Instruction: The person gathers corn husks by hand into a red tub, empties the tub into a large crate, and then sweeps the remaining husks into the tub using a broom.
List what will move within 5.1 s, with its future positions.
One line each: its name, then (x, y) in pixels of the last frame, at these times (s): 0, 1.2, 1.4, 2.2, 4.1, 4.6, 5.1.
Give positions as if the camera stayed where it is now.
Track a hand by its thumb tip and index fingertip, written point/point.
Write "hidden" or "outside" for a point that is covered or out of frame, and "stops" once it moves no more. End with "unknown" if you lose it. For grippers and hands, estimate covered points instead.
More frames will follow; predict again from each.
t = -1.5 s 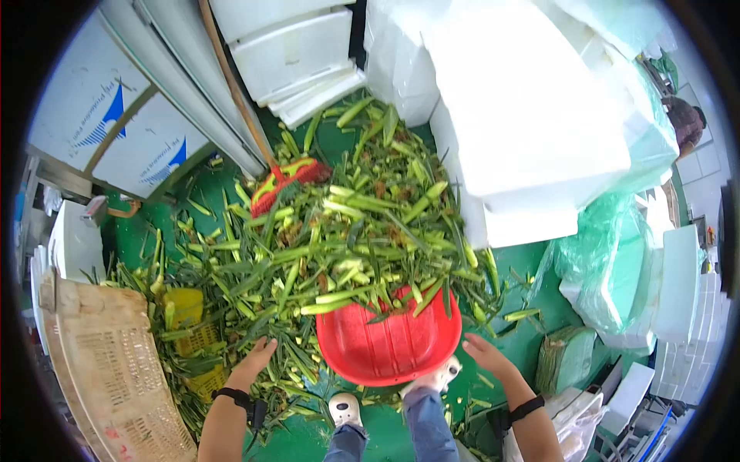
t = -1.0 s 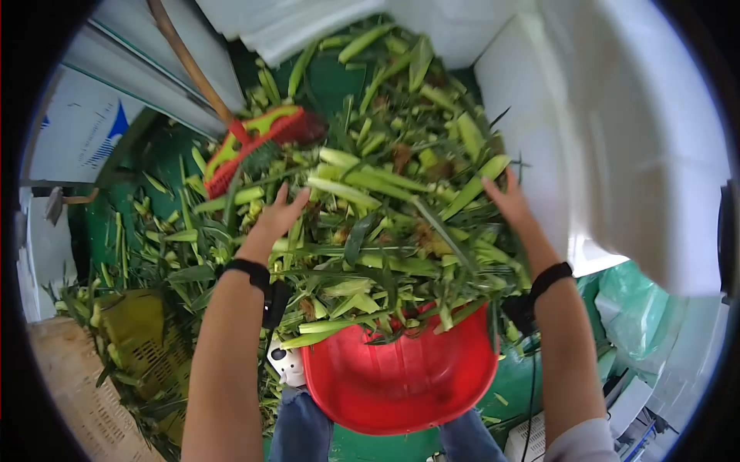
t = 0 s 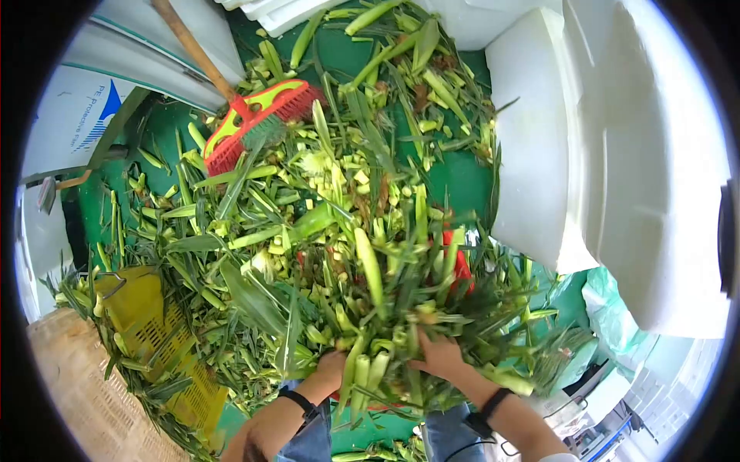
red plastic tub: (399, 323) (395, 334) (397, 322) (398, 316) (369, 374) stops
bunch of corn husks: (399, 312) (387, 329) (391, 311) (387, 305) hidden hidden hidden
left hand: (358, 371)/(357, 359) (320, 332)/(307, 332) (269, 222)/(267, 222) (280, 229)/(284, 216) unknown
right hand: (413, 365)/(418, 325) (499, 323)/(496, 324) (489, 303)/(489, 305) (493, 334)/(485, 327) unknown

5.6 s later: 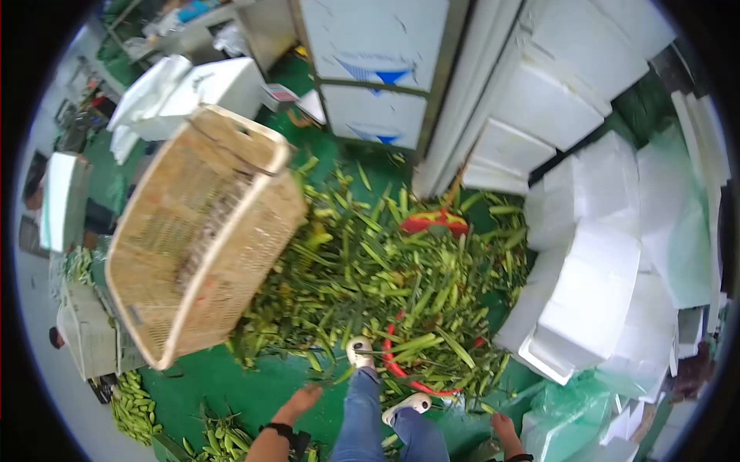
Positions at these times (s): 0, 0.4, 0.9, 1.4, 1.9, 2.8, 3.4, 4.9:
red plastic tub: (434, 352) (431, 347) (435, 354) (444, 359) (134, 377) (122, 256) (53, 218) (164, 260)
bunch of corn husks: (437, 341) (435, 340) (429, 348) (425, 321) (256, 259) (224, 218) stops
left hand: (322, 390)/(317, 387) (390, 322)/(382, 330) (397, 333)/(387, 336) (335, 405)/(337, 394) (126, 410)/(127, 398) (115, 233)/(114, 233) (40, 217)/(40, 230) (114, 319)/(102, 303)
right hand: (492, 414)/(492, 416) (477, 388)/(479, 385) (480, 377)/(474, 379) (530, 352)/(518, 354) (320, 184)/(286, 205) (245, 205)/(249, 174) (250, 184)/(256, 165) (509, 164)/(506, 173)

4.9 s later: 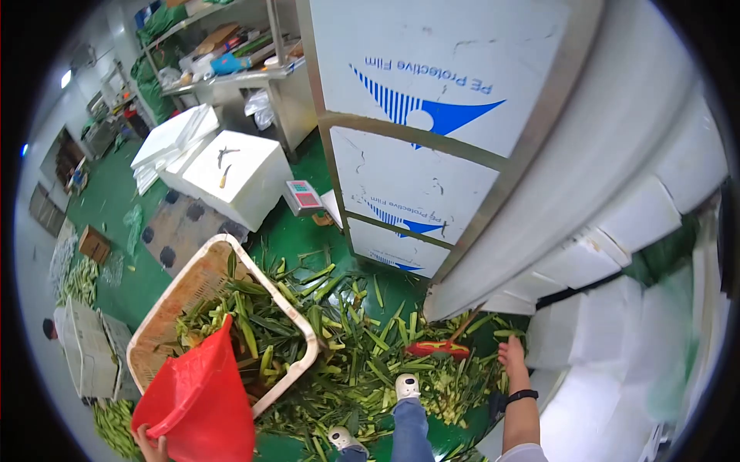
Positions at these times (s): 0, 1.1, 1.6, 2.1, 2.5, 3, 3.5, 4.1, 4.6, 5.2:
red plastic tub: (199, 404) (194, 404) (191, 411) (188, 418) (197, 420) outside outside outside outside (355, 433)
red and yellow broom with wooden handle: (443, 346) (435, 365) (362, 317) (307, 275) (372, 330) (395, 386) (395, 342) (382, 328) (383, 325) (387, 388)
heap of corn husks: (358, 370) (358, 370) (358, 370) (358, 370) (363, 384) (355, 403) (355, 403) (355, 403) (355, 403) (362, 411)
left hand: (157, 438)/(143, 424) (141, 432)/(144, 432) unknown
right hand: (512, 336)/(508, 338) (462, 457)/(464, 461) unknown

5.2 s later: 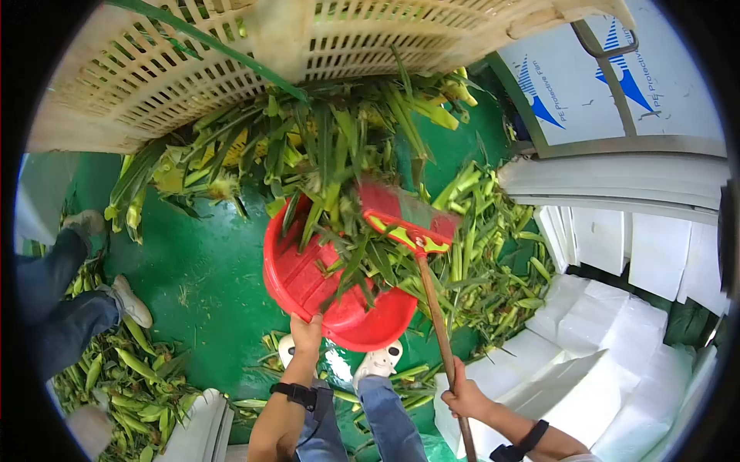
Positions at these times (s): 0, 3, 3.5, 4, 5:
red plastic tub: (335, 277) (493, 216) (493, 216) (493, 216) (363, 241)
red and yellow broom with wooden handle: (413, 231) (531, 140) (549, 143) (578, 151) (476, 165)
heap of corn husks: (376, 243) (434, 208) (450, 211) (473, 216) (369, 232)
left hand: (317, 314)/(305, 300) (563, 418)/(549, 397) unknown
right hand: (447, 393)/(456, 355) (525, 240)/(524, 222) unknown

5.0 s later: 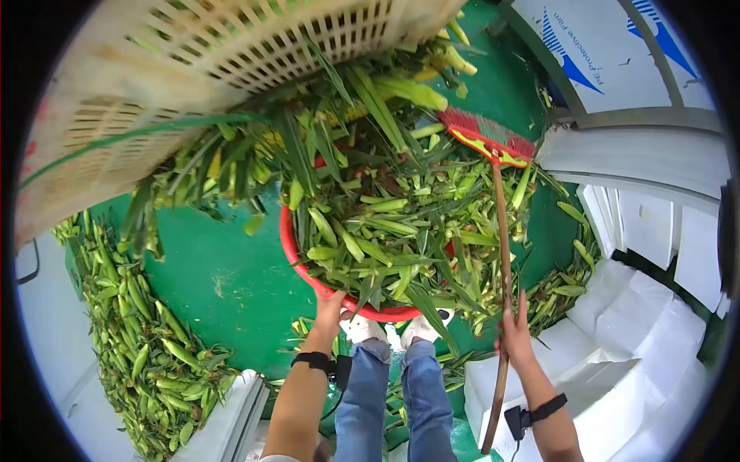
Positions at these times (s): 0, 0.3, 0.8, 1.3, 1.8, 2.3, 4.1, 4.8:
red plastic tub: (368, 237) (370, 240) (294, 396) hidden hidden hidden hidden hidden
red and yellow broom with wooden handle: (491, 144) (433, 183) (323, 406) hidden hidden hidden (662, 288) (616, 305)
heap of corn husks: (376, 225) (379, 239) (290, 443) hidden hidden hidden hidden hidden
left hand: (346, 289)/(338, 283) (342, 304)/(329, 287) (276, 460)/(260, 443) unknown
right hand: (509, 313)/(521, 295) (493, 350)/(496, 327) outside unknown

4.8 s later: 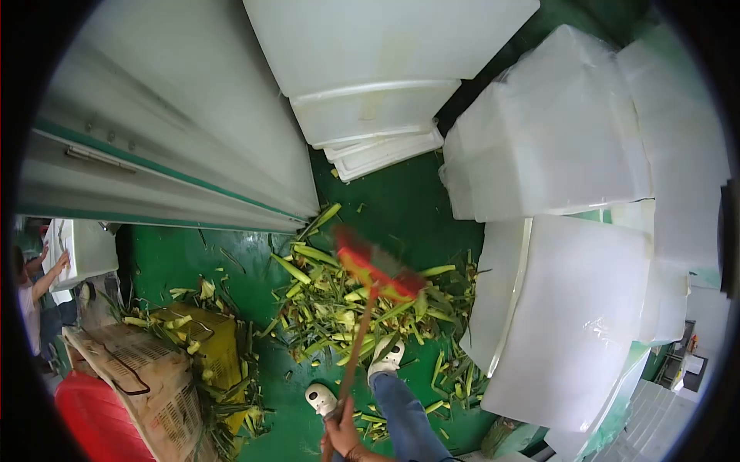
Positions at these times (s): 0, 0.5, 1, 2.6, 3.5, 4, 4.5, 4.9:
red and yellow broom with wooden handle: (393, 281) (395, 309) hidden (258, 364) (256, 417) (257, 441) outside outside

